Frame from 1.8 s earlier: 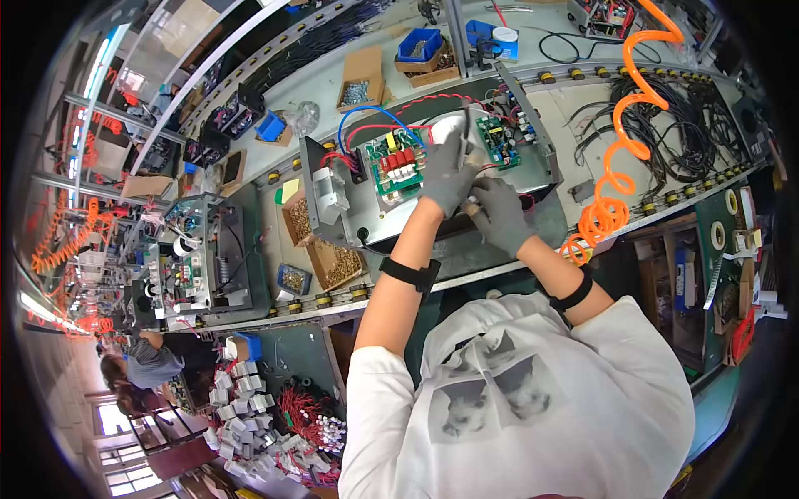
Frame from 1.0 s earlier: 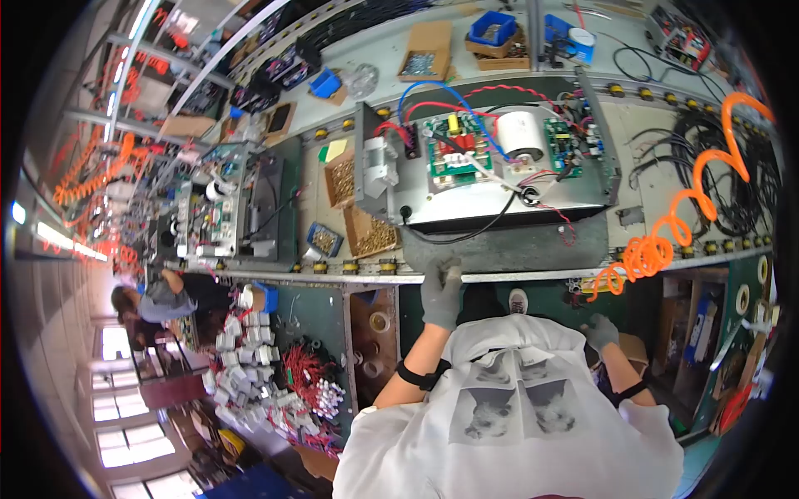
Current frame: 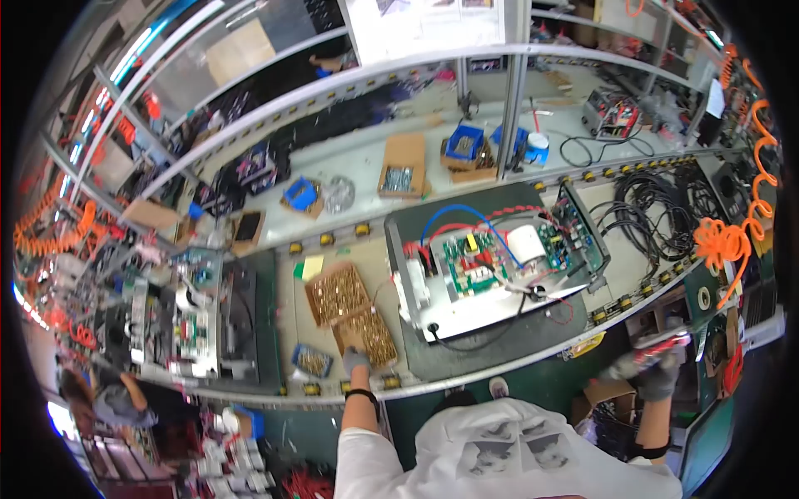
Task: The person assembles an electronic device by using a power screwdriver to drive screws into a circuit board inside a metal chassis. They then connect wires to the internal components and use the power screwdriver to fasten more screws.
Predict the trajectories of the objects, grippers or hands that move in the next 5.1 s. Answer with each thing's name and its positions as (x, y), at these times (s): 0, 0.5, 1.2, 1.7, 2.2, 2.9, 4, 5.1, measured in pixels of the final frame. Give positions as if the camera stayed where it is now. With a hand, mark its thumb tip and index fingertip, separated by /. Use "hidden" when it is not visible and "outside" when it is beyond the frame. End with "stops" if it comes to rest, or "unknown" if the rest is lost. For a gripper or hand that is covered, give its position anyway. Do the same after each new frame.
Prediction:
red power screwdriver on orange coiled hose: (649, 356) (584, 360) (606, 304) (588, 274) (588, 269) (602, 256) (501, 246) (477, 240)
left hand: (359, 351)/(353, 348) (373, 354)/(366, 352) (343, 346)/(343, 342) (473, 343)/(473, 336) (496, 323)/(506, 323) (509, 264)/(515, 253) (470, 291)/(469, 302) (466, 315)/(460, 300)
right hand: (666, 356)/(668, 319) (614, 346)/(596, 332) (638, 268)/(605, 248) (613, 252)/(585, 241) (607, 254)/(584, 225) (630, 234)/(613, 211) (476, 249)/(479, 230) (451, 255)/(452, 238)

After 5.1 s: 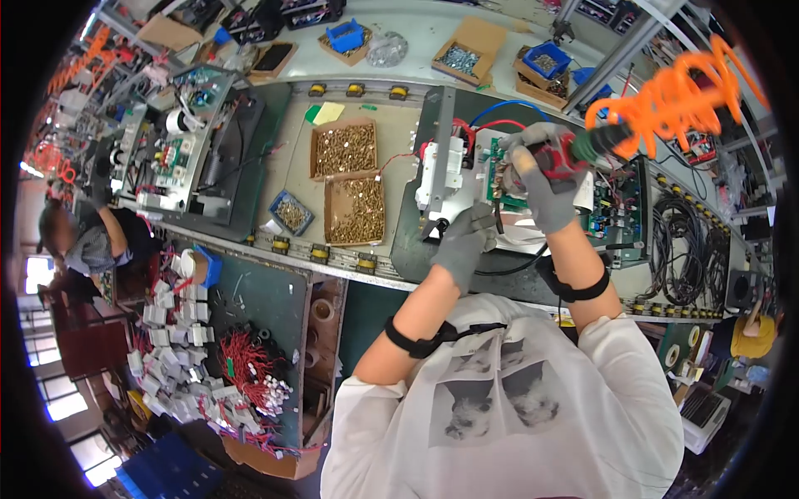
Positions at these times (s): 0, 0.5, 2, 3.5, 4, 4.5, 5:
red power screwdriver on orange coiled hose: (562, 153) (657, 261) (701, 318) (602, 174) (608, 176) (612, 339) (558, 334)
left hand: (486, 230)/(485, 210) (524, 224)/(520, 213) (626, 249)/(622, 243) (544, 224)/(529, 228) (535, 232)/(525, 229) (520, 295)/(523, 281) (544, 313)/(539, 314)
right hand: (519, 153)/(531, 135) (668, 255)/(673, 235) (727, 334)/(729, 317) (565, 168)/(574, 157) (579, 168)/(594, 155) (618, 327)/(627, 316) (551, 325)/(559, 326)

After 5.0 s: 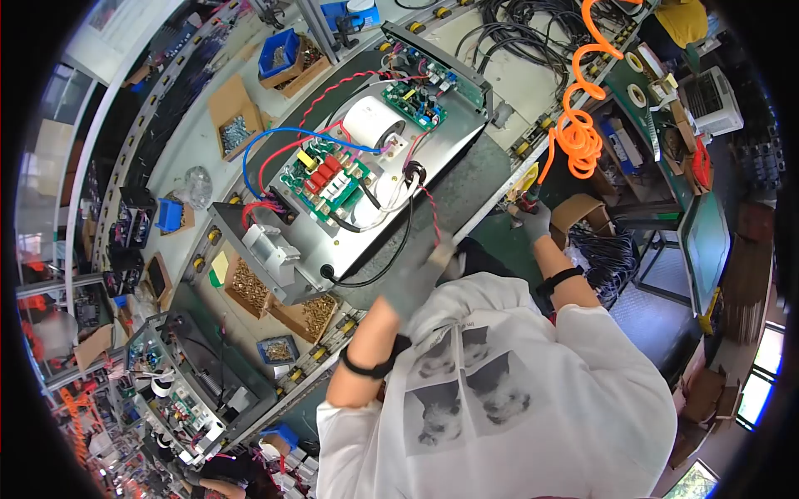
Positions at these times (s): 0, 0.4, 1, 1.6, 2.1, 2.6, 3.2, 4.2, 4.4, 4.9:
open metal chassis with circuit boards: (350, 171) (350, 171) (350, 171) (350, 171) (350, 171) (350, 171) (350, 171) (346, 168) (335, 163) (337, 129)
red power screwdriver on orange coiled hose: (526, 205) (516, 209) hidden hidden (450, 233) (450, 233) (450, 233) hidden hidden hidden
dark green work pallet: (431, 218) (431, 218) (431, 218) (431, 218) (431, 218) (431, 218) (431, 218) (431, 218) (431, 218) (438, 132)
left hand: (449, 248)/(451, 249) (291, 324)/(285, 299) (378, 271)/(379, 257) (252, 267)/(217, 257) (271, 257)/(236, 241) (271, 258)/(239, 244) (275, 256)/(244, 243) (221, 232)/(228, 231) (241, 265)/(255, 267) (310, 257)/(322, 263)
right hand: (509, 208)/(517, 200) (499, 215)/(511, 204) (396, 265)/(364, 228) (383, 84)/(375, 83) (396, 77)/(389, 80) (393, 77)/(389, 80) (397, 78)/(387, 80) (436, 138)/(428, 155) (409, 111)/(413, 127) (493, 158)/(493, 164)

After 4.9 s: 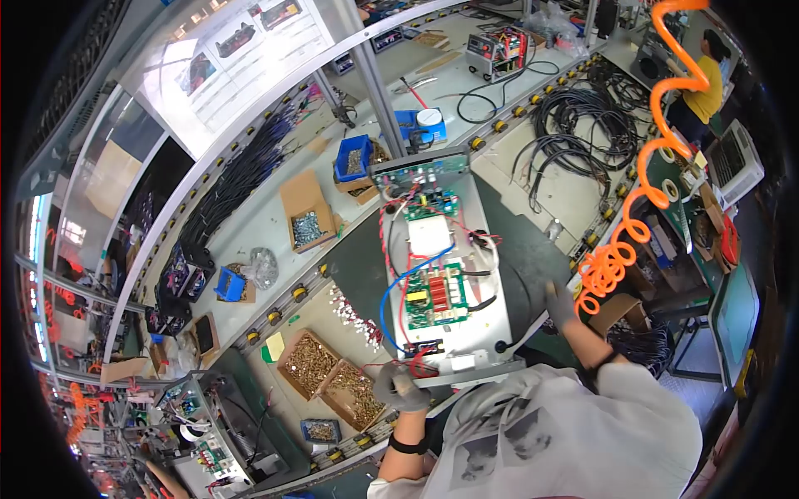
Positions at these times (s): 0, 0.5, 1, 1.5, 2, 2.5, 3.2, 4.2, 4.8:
open metal chassis with circuit boards: (434, 274) (548, 164) (600, 119) hidden hidden hidden hidden hidden hidden
open metal chassis with circuit boards: (215, 443) (215, 443) (215, 443) (215, 443) (215, 443) (215, 443) (218, 476) (270, 470) (365, 366)
dark green work pallet: (506, 268) (483, 209) (551, 159) (551, 159) hidden hidden hidden hidden hidden
dark green work pallet: (265, 412) (265, 412) (265, 412) (265, 412) (265, 412) (263, 422) (255, 425) (265, 478) (339, 401)
left hand: (399, 373)/(404, 376) (571, 235)/(556, 219) (394, 379)/(378, 372) (409, 468)/(405, 473) outside outside outside outside (400, 485)/(395, 481)
right hand: (547, 285)/(546, 288) (526, 337)/(526, 334) (502, 343)/(500, 338) (428, 378)/(426, 375) (346, 434)/(344, 429) (278, 408)/(255, 398) (294, 459)/(278, 455) (328, 474)/(316, 462) (324, 441)/(315, 432)

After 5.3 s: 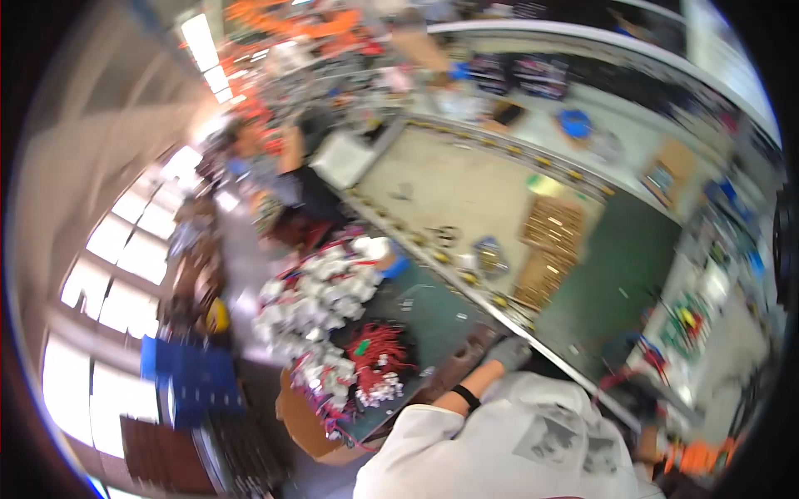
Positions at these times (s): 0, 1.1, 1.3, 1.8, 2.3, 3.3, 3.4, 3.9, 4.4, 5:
open metal chassis with circuit boards: (684, 331) (690, 309) stops
dark green work pallet: (612, 281) (610, 254) stops
left hand: (529, 351)/(527, 347) (650, 311)/(655, 306) (677, 330)/(681, 325) (660, 336)/(662, 326) (660, 339)/(663, 330) (662, 339)/(663, 329) (661, 340)/(663, 330) (660, 341)/(666, 326) (663, 334)/(672, 314) (662, 333)/(674, 298)
right hand: (592, 287)/(597, 279) (707, 366)/(710, 359) (693, 346)/(693, 331) (669, 343)/(671, 341) (674, 329)/(678, 336) (671, 329)/(678, 339) (670, 328)/(676, 339) (670, 330)/(676, 339) (691, 303)/(691, 292) (685, 299)/(690, 303)

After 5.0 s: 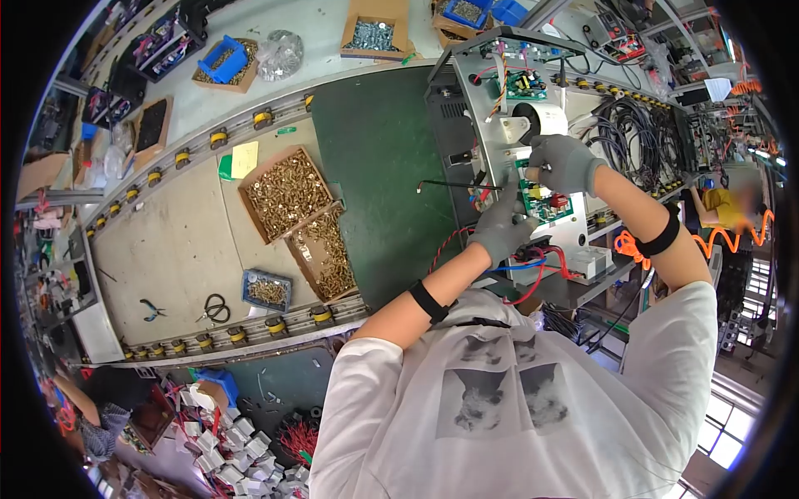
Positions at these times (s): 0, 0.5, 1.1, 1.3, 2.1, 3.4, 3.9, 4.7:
open metal chassis with circuit boards: (531, 162) (531, 162) (531, 162) (531, 162) (531, 162) (519, 184) (515, 194) (519, 191)
left hand: (529, 225)/(511, 173) (525, 225)/(511, 170) (527, 223)/(513, 170) (525, 223)/(513, 171) (527, 179)/(520, 177) (467, 192)/(445, 187) (442, 155)/(431, 128) (450, 144)/(443, 132)
right hand: (533, 173)/(539, 168) (529, 170)/(539, 169) (531, 171)/(541, 171) (528, 171)/(539, 170) (569, 178)/(563, 160) (600, 315)/(615, 312) (533, 169)/(512, 158) (466, 79)/(462, 88)

